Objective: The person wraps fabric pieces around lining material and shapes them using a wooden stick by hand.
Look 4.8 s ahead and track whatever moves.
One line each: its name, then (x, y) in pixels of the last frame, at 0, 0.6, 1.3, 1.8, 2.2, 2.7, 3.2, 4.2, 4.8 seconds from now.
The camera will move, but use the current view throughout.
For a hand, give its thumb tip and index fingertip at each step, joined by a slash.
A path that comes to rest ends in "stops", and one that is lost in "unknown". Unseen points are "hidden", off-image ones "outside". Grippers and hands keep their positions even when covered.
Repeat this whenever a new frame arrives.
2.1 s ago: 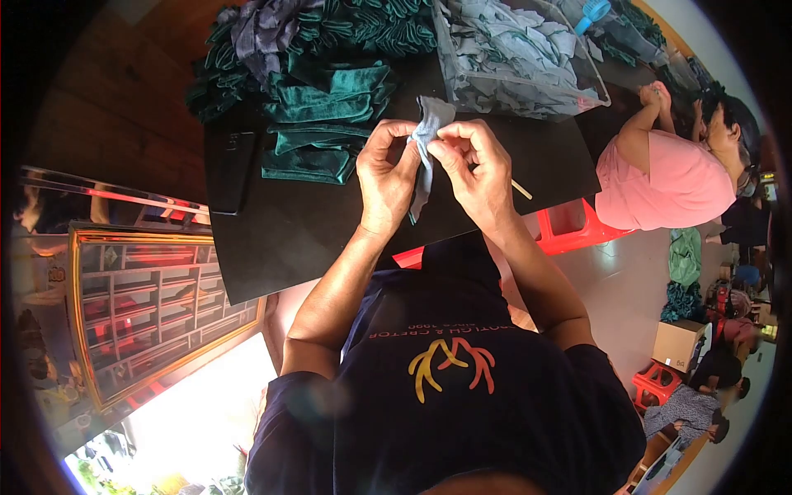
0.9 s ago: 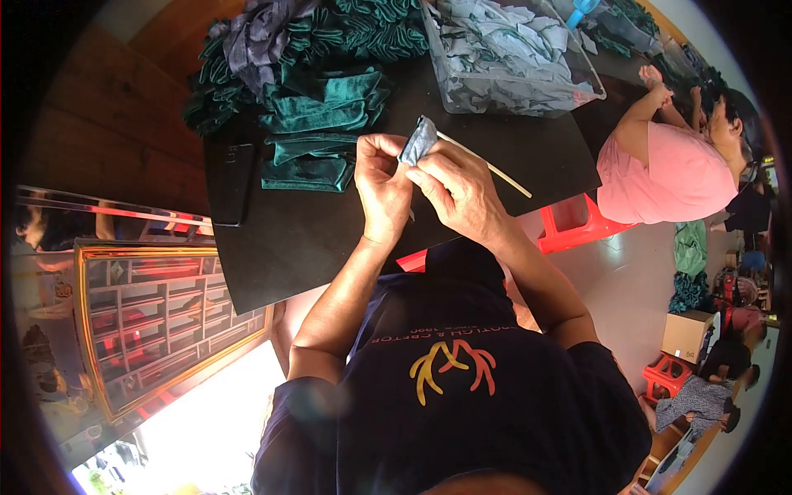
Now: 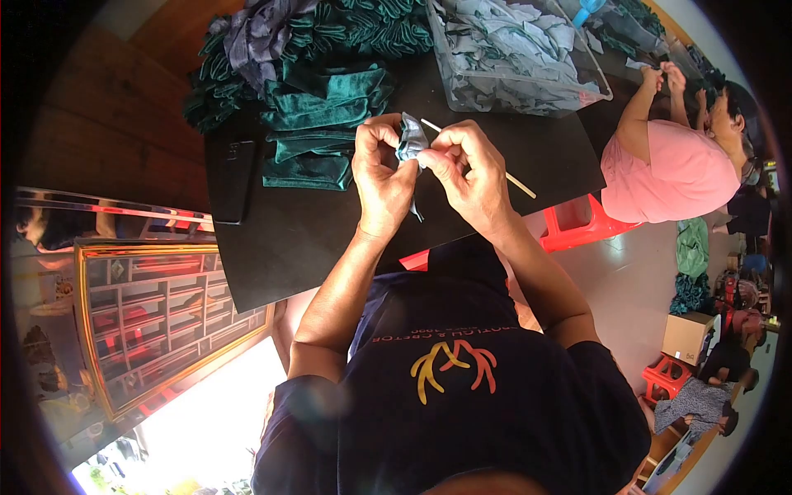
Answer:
green velvet fabric piece with gray backing: (411, 144) (407, 146) (397, 147) (399, 151) (406, 151) (427, 152) (433, 161) (458, 161) (450, 151)
left hand: (414, 148)/(395, 142) (418, 147)/(391, 145) (412, 150)/(382, 145) (413, 157)/(401, 136) (423, 156)/(402, 142) (431, 151)/(416, 143) (416, 154)/(410, 175) (424, 155)/(403, 210) (417, 150)/(400, 206)
right hand: (426, 154)/(440, 147) (414, 162)/(434, 144) (402, 166)/(415, 152) (397, 175)/(416, 162) (406, 165)/(430, 150) (446, 131)/(433, 139) (425, 134)/(419, 142) (463, 167)/(472, 158) (448, 155)/(462, 148)

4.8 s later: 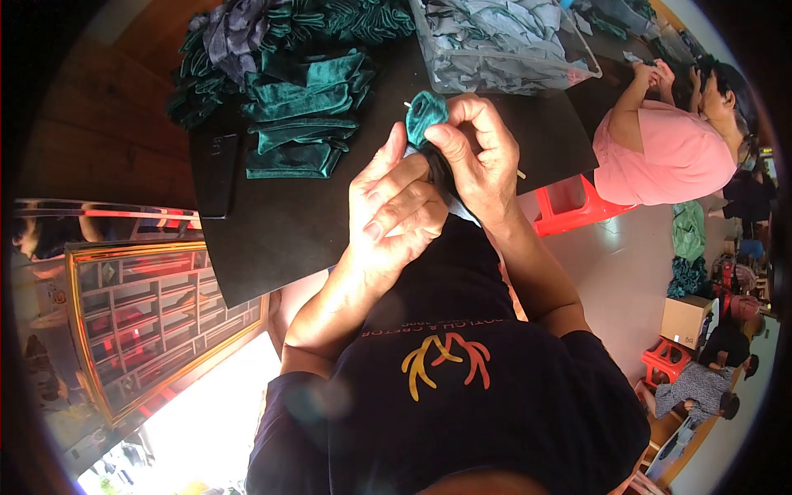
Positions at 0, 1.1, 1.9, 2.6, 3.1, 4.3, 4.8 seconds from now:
green velvet fabric piece with gray backing: (427, 126) (436, 134) (420, 133) (436, 131) (416, 136) (421, 158) (434, 148)
left hand: (393, 128)/(374, 184) (398, 135)/(454, 146) (387, 135)/(430, 178) (395, 134)/(398, 198) (380, 132)/(422, 155) (382, 144)/(422, 162) (382, 138)/(426, 179)
right hand: (425, 131)/(441, 123) (465, 92)/(447, 110) (458, 99)/(450, 116) (446, 138)/(452, 129) (425, 151)/(436, 137) (456, 147)/(438, 135) (467, 125)/(440, 120)

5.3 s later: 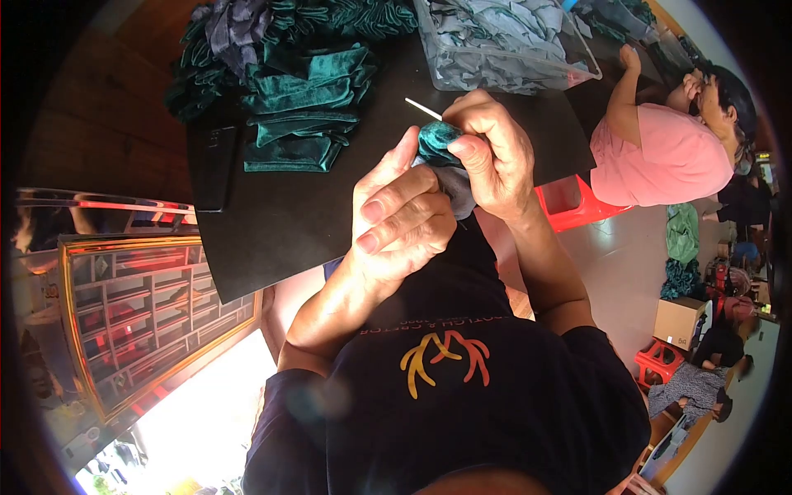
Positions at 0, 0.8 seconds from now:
green velvet fabric piece with gray backing: (441, 148) (419, 136)
left hand: (402, 131)/(392, 177) (380, 128)/(407, 192)
right hand: (447, 141)/(455, 134) (460, 109)/(417, 115)

